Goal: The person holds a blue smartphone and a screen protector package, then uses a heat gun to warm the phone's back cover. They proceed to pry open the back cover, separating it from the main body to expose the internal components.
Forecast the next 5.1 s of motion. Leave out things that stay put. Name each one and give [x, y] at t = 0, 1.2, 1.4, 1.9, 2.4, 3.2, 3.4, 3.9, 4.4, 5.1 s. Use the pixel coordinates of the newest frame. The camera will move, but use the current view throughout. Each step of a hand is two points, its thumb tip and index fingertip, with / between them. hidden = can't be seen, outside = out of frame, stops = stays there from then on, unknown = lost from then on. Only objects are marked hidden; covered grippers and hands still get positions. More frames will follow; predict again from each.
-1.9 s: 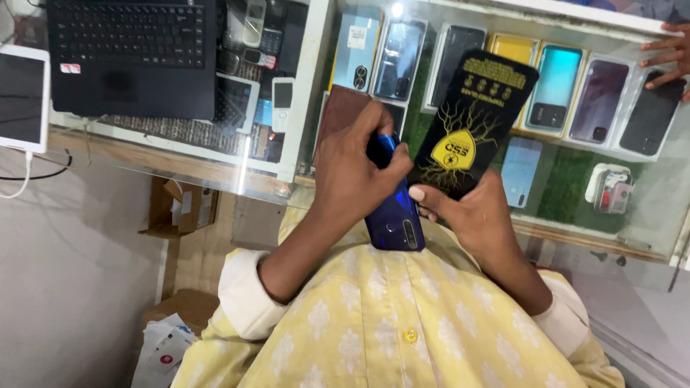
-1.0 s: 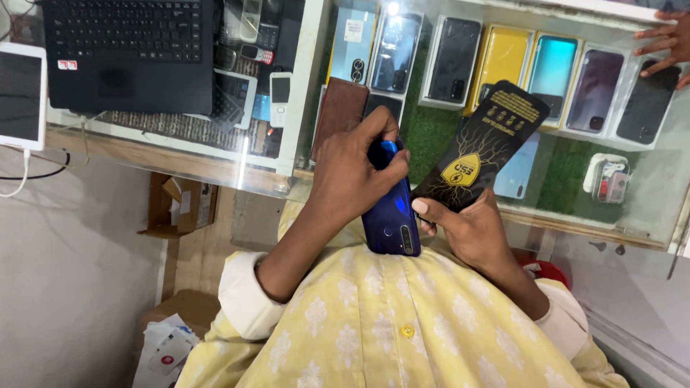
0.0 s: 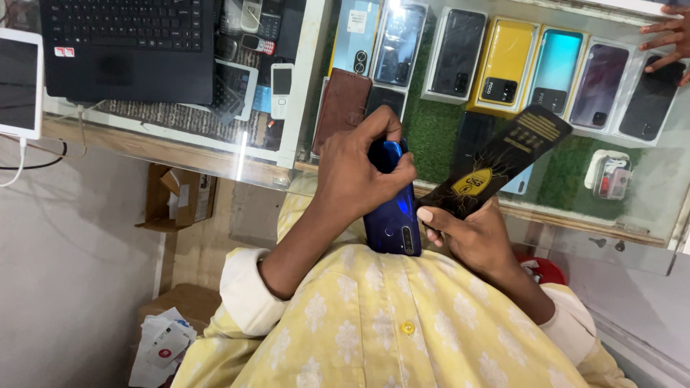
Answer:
blue smartphone: [389, 199] [389, 191] [392, 187] [390, 179] [391, 184] [387, 196] [386, 190] [387, 192] [380, 196] [362, 185]
black and yellow screen protector package: [492, 165] [480, 151] [591, 156] [492, 121] [469, 120] [467, 175] [481, 190] [488, 184] [475, 193] [459, 193]
left hand: [410, 156]/[384, 144] [403, 144]/[377, 132] [408, 141]/[384, 129] [404, 137]/[377, 128] [408, 141]/[385, 129] [404, 153]/[379, 144] [402, 151]/[377, 142] [402, 152]/[381, 139] [394, 152]/[371, 143] [367, 143]/[342, 135]
right hand: [424, 211]/[429, 210] [423, 211]/[432, 208] [482, 173]/[487, 174] [421, 181]/[426, 180] [416, 188]/[424, 185] [416, 216]/[422, 215] [418, 218]/[426, 221] [421, 211]/[423, 213] [416, 228]/[423, 230] [411, 217]/[416, 218]

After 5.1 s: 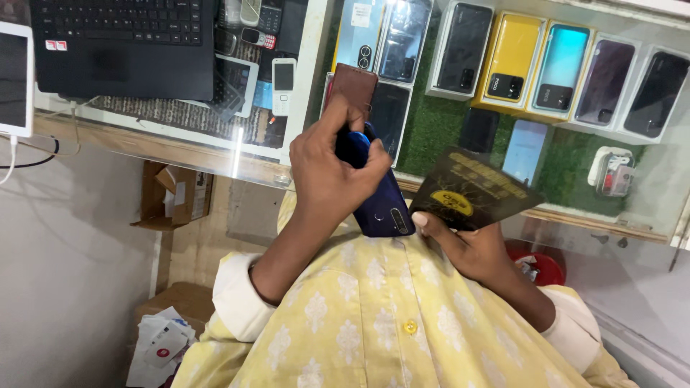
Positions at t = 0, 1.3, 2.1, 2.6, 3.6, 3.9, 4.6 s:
blue smartphone: [373, 184] [367, 181] [418, 188] [457, 168] [396, 188] [398, 195] [394, 198]
black and yellow screen protector package: [469, 192] [480, 212] [605, 93] [566, 59] [483, 100] [480, 102] [454, 97]
left hand: [378, 141]/[352, 134] [348, 141]/[332, 135] [442, 170]/[406, 127] [487, 182]/[442, 87] [410, 215]/[409, 154] [410, 221]/[401, 165] [374, 217]/[386, 186]
right hand: [420, 216]/[424, 216] [439, 242]/[438, 228] [479, 158]/[479, 149] [496, 140]/[501, 128] [438, 160]/[441, 145] [439, 160]/[440, 146] [450, 170]/[447, 157]

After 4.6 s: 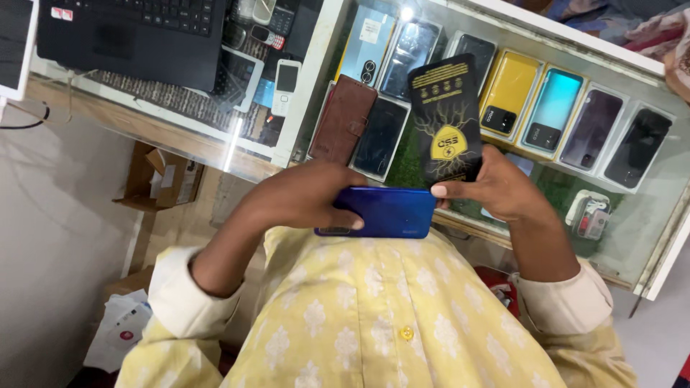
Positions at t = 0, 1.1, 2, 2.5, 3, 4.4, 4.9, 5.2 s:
blue smartphone: [376, 212] [348, 190] [340, 185] [343, 183] [340, 182] [351, 238] [305, 280] [320, 300]
black and yellow screen protector package: [446, 124] [416, 148] [412, 136] [418, 138] [404, 135] [438, 108] [418, 228] [443, 284]
left hand: [354, 229]/[370, 200] [357, 178]/[345, 158] [345, 173]/[332, 158] [351, 175]/[332, 158] [347, 174]/[326, 160] [371, 178]/[410, 252] [336, 232]/[359, 295] [354, 253]/[378, 308]
right hand: [434, 193]/[433, 180] [392, 211]/[402, 206] [388, 199]/[389, 183] [387, 198]/[393, 193] [381, 187]/[388, 188] [413, 192]/[417, 164] [363, 256]/[366, 238] [377, 289]/[386, 285]

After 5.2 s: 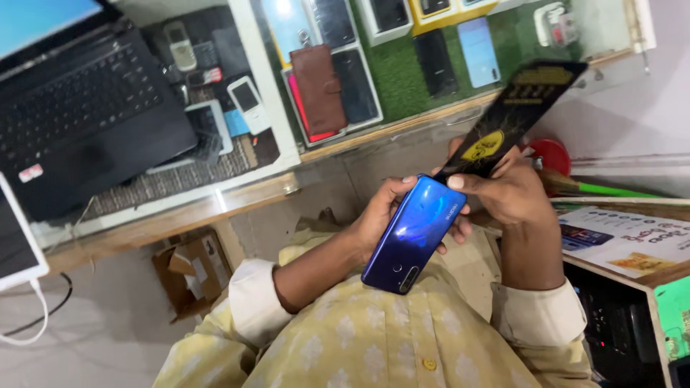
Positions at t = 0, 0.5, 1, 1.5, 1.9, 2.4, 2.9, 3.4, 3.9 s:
blue smartphone: [413, 234] [454, 160] [478, 156] [484, 233] [524, 318] outside outside outside outside
black and yellow screen protector package: [508, 122] [512, 53] [450, 43] [450, 43] [450, 43] hidden hidden hidden hidden
left hand: [411, 176]/[462, 203] [432, 106]/[477, 110] [468, 108]/[495, 120] [482, 194]/[489, 217] [536, 275]/[533, 297] outside outside outside outside
right hand: [453, 183]/[457, 176] [481, 93]/[495, 67] [541, 89]/[537, 69] [544, 184]/[537, 184] [595, 298]/[594, 303] outside outside outside outside

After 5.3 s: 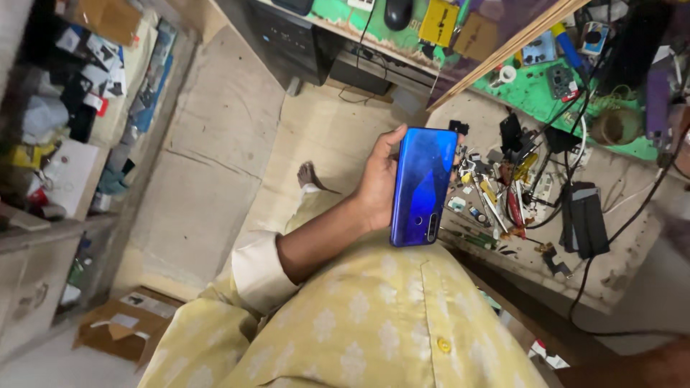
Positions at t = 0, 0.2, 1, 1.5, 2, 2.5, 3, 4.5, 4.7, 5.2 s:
blue smartphone: [423, 185] [417, 192] [353, 172] [373, 194] [404, 215] [382, 216] [373, 216] [358, 212] [358, 219] [359, 225]
black and yellow heat gun: hidden [661, 278] [532, 387] [570, 368] [559, 241] [498, 204] [493, 196] [474, 196] [476, 199] [484, 201]
left hand: [401, 125]/[456, 143] [394, 132]/[442, 155] [328, 113]/[385, 127] [345, 134]/[405, 147] [376, 162]/[418, 174] [344, 170]/[389, 172] [334, 175]/[368, 172] [308, 178]/[355, 165] [310, 184]/[345, 162] [315, 181]/[335, 178]

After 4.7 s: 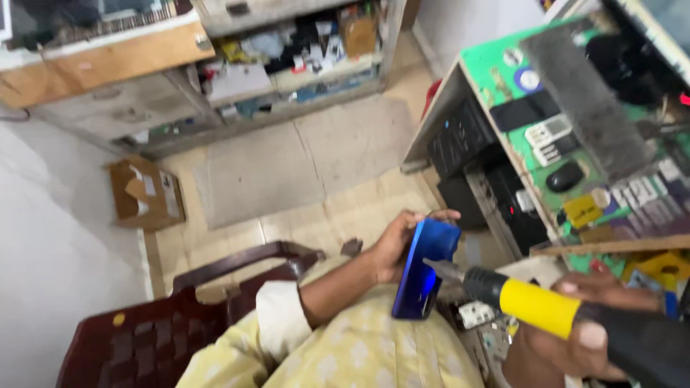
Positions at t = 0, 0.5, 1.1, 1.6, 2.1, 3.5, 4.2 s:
black and yellow heat gun: [566, 314] [576, 317] [581, 322] [579, 311] [577, 312] [585, 316] [588, 320]
left hand: [421, 215]/[452, 226] [433, 214]/[445, 226] [432, 222]/[441, 230] [442, 226]/[441, 230] [447, 224]/[449, 231] [448, 222]/[450, 234] [439, 231]/[446, 234]
right hand: [615, 328]/[609, 298] [604, 314]/[608, 300] [623, 325]/[612, 307] [615, 315]/[605, 298] [617, 319]/[606, 300] [595, 305]/[664, 301] [610, 310]/[630, 304]

